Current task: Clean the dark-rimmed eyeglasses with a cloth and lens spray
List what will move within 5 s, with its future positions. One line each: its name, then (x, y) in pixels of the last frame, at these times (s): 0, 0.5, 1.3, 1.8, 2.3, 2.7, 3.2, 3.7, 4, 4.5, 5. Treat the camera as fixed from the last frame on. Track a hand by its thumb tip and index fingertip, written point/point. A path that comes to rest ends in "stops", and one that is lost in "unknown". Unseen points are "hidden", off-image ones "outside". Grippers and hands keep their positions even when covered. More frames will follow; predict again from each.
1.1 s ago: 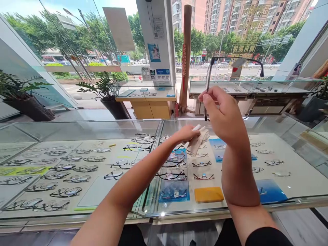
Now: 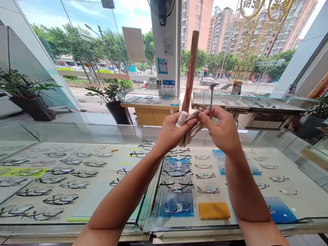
dark-rimmed eyeglasses: (211, 109) (211, 108) (214, 108) (199, 114) (189, 119) (192, 116) (198, 112) (233, 117) (236, 127) (234, 128) (241, 127)
small lens spray bottle: (181, 121) (178, 120) (183, 122) (174, 116) (174, 117) (175, 117) (183, 121) (193, 122) (210, 137) (214, 143) (217, 145)
beige cleaning cloth: (189, 128) (190, 125) (211, 169) (211, 169) (211, 169) (211, 169) (211, 169) (211, 169) (211, 169) (211, 169) (226, 168)
left hand: (197, 120)/(192, 124) (194, 118)/(189, 123) (190, 123)/(185, 116) (172, 100)/(177, 117) (175, 106)/(176, 118) (177, 105)/(178, 119) (186, 112)/(184, 124) (197, 128)/(196, 125) (211, 141)/(210, 138) (213, 148)/(212, 142) (225, 170)/(223, 168)
right hand: (199, 113)/(202, 120) (204, 109)/(203, 118) (211, 108)/(203, 116) (194, 115)/(189, 123) (182, 118)/(181, 125) (188, 113)/(185, 120) (196, 107)/(192, 113) (233, 114)/(228, 118) (238, 125)/(233, 128) (236, 127)/(230, 129) (243, 126)/(238, 128)

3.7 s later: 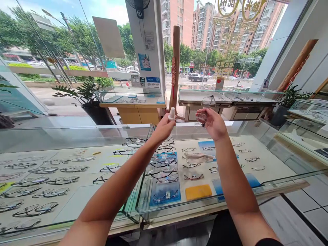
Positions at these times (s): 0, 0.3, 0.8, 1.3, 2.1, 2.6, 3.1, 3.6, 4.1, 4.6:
dark-rimmed eyeglasses: (206, 110) (210, 119) (209, 120) (215, 118) (201, 125) (177, 131) (174, 131) stops
small lens spray bottle: (171, 117) (191, 130) (196, 136) stops
beige cleaning cloth: (197, 158) (197, 158) (197, 158) (207, 156) (160, 143) (165, 148) (167, 152) (168, 154) stops
left hand: (177, 122)/(177, 120) (193, 134)/(192, 132) (196, 140)/(195, 135) (206, 158)/(205, 157) (160, 130)/(155, 134) (165, 136)/(166, 137) (168, 138)/(176, 140) (172, 144)/(176, 141) (173, 148)/(176, 145) (171, 143)/(173, 146)
right hand: (205, 107)/(202, 111) (212, 116)/(208, 120) (210, 118)/(206, 121) (216, 117)/(213, 119) (207, 121)/(202, 126) (177, 132)/(174, 137) (174, 133)/(173, 139) stops

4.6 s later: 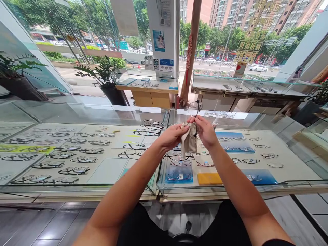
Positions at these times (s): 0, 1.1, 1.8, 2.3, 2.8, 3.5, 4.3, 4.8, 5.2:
dark-rimmed eyeglasses: (195, 116) (188, 115) (188, 114) (189, 115) (188, 113) (189, 115) (194, 118) (194, 118) (191, 118)
beige cleaning cloth: (189, 139) (185, 138) (185, 136) (185, 135) (184, 134) (182, 134) (183, 134) (182, 136) (182, 139)
left hand: (191, 127)/(191, 131) (185, 123)/(188, 127) (185, 124)/(187, 128) (187, 123)/(187, 128) (186, 121)/(187, 126) (189, 124)/(189, 126) (195, 129)/(191, 128) (195, 127)/(189, 130) (190, 122)/(189, 127)
right hand: (194, 117)/(192, 123) (192, 126)/(193, 122) (196, 122)/(196, 120) (197, 120)/(196, 121) (202, 114)/(202, 125) (196, 122)/(202, 127) (195, 116)/(193, 117) (191, 120)/(190, 124) (190, 122)/(188, 125)

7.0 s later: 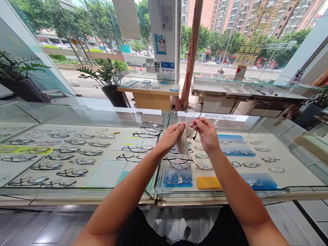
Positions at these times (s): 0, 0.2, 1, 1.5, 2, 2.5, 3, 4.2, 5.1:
dark-rimmed eyeglasses: (195, 120) (194, 122) (187, 128) (187, 128) (186, 129) (186, 126) (186, 127) (187, 128) (185, 131)
beige cleaning cloth: (183, 139) (179, 136) (177, 134) (176, 133) (177, 135) (179, 134) (176, 132) (179, 135) (181, 136)
left hand: (187, 122)/(189, 131) (180, 116)/(184, 125) (175, 112)/(181, 124) (177, 114)/(180, 125) (182, 120)/(182, 125) (184, 124)/(183, 122) (184, 123)/(181, 122) (185, 125)/(183, 125) (182, 123)/(184, 127)
right hand: (195, 120)/(195, 123) (192, 123)/(193, 127) (188, 130)/(189, 133) (188, 128)/(190, 132) (187, 128)/(188, 132) (187, 128)/(188, 131) (186, 128)/(187, 132) (186, 128)/(188, 131) (184, 130)/(179, 134)

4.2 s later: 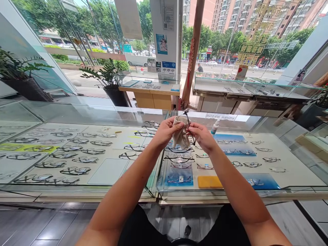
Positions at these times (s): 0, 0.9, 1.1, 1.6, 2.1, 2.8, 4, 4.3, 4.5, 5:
left hand: (186, 124)/(185, 124) (184, 122)/(185, 126) (184, 122)/(186, 126) (184, 119)/(184, 122) (184, 120)/(184, 122) (182, 117)/(183, 126) (190, 126)/(184, 124) (187, 120)/(182, 125) (184, 117)/(182, 125) (181, 117)/(184, 121)
right hand: (188, 128)/(189, 130) (185, 129)/(180, 134) (186, 127)/(186, 136) (187, 127)/(188, 129) (186, 129)/(184, 133) (184, 132)/(184, 138) (185, 129)/(184, 136) (183, 131)/(183, 137) (182, 132)/(181, 137) (184, 128)/(183, 135)

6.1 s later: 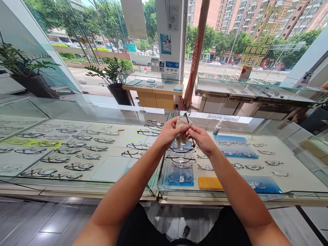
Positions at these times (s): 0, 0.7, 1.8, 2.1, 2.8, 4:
dark-rimmed eyeglasses: (189, 129) (188, 129) (192, 125) (194, 124) (189, 127) (187, 127)
beige cleaning cloth: (181, 131) (180, 133) (174, 127) (170, 121) (178, 123) (184, 134)
left hand: (192, 127)/(187, 125) (185, 119)/(185, 126) (173, 110)/(176, 113) (180, 117)/(177, 123) (178, 115)/(176, 115) (189, 121)/(182, 124)
right hand: (187, 129)/(186, 135) (187, 128)/(186, 135) (194, 123)/(191, 130) (196, 122)/(195, 129) (188, 127)/(187, 134) (188, 128)/(187, 133)

